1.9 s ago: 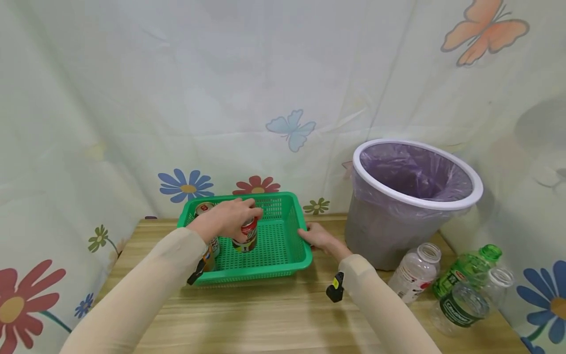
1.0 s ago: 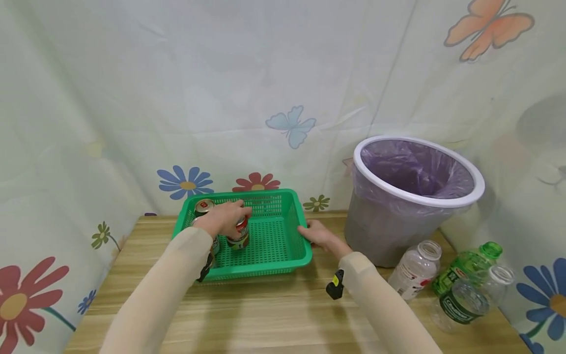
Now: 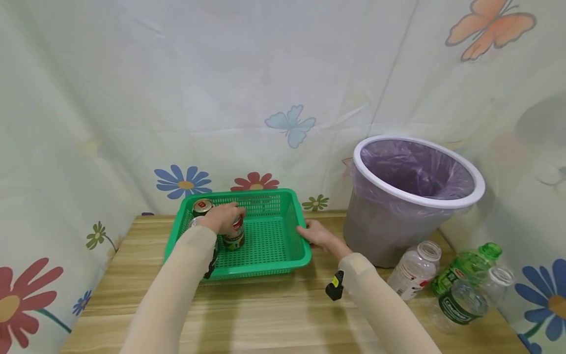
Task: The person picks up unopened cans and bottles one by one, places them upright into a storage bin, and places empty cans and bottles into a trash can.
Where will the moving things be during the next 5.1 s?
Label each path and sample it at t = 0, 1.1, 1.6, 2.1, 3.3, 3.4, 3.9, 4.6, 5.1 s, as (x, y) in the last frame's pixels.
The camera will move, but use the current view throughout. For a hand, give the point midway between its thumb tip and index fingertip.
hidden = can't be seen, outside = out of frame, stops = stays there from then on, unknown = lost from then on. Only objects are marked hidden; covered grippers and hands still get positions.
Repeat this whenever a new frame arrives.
red soda can: (233, 235) (234, 227) (232, 224) (231, 222) (231, 223) (231, 223) (231, 217) stops
left hand: (247, 225) (247, 216) (245, 210) (243, 207) (244, 207) (245, 207) (247, 204) (261, 212) (276, 222)
right hand: (300, 226) (300, 226) (300, 226) (300, 226) (301, 226) (302, 226) (302, 224) (312, 225) (319, 236)

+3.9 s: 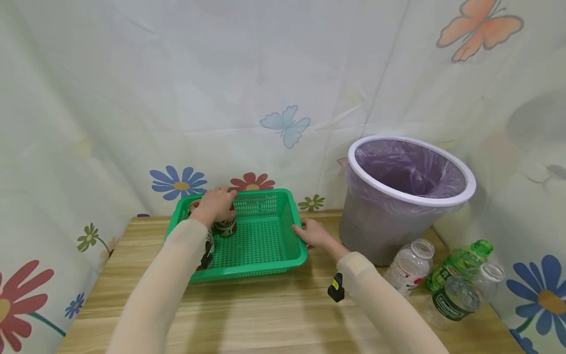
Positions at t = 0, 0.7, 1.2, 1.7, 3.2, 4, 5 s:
left hand: (243, 204) (256, 212) (272, 222) (291, 228) (342, 192) (354, 168) (357, 164)
right hand: (298, 224) (307, 224) (314, 235) (327, 252) (418, 259) (442, 265) (445, 269)

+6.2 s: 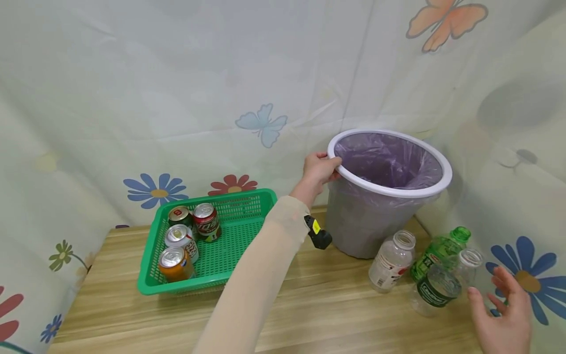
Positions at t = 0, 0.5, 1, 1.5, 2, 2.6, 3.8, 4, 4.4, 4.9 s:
clear plastic bottle with dark green label: (441, 284) (441, 284) (440, 284) (437, 284) (435, 282) (433, 280) (439, 281) (441, 278) (443, 269) (445, 255)
right hand: (484, 274) (476, 274) (463, 273) (458, 270) (456, 269) (452, 269) (458, 268) (460, 266) (462, 257) (466, 243)

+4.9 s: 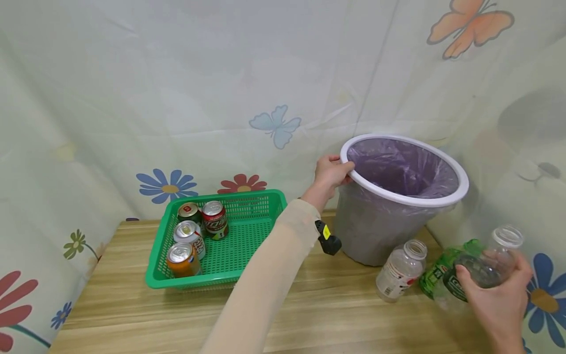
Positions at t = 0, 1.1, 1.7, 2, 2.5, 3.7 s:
clear plastic bottle with dark green label: (473, 271) (498, 231) (503, 207) (512, 186) (516, 163) (471, 123)
right hand: (482, 256) (503, 209) (509, 180) (517, 156) (517, 136) (468, 99)

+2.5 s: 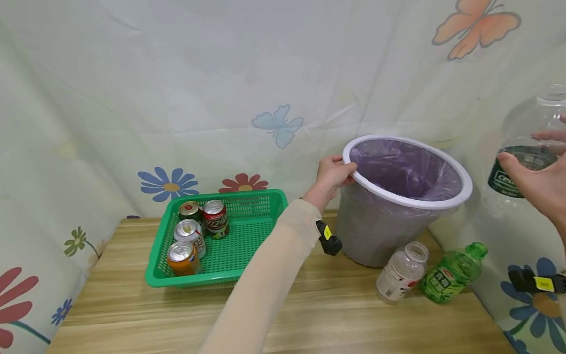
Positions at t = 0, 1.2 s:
clear plastic bottle with dark green label: (522, 165) (476, 124)
right hand: (523, 138) (473, 100)

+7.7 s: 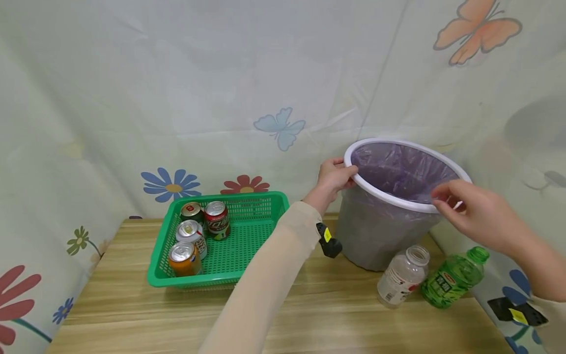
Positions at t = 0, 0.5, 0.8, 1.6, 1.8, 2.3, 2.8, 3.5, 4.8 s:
right hand: (433, 204) (439, 208) (447, 211) (447, 233) (446, 236) (439, 250) (430, 257) (424, 261) (412, 262)

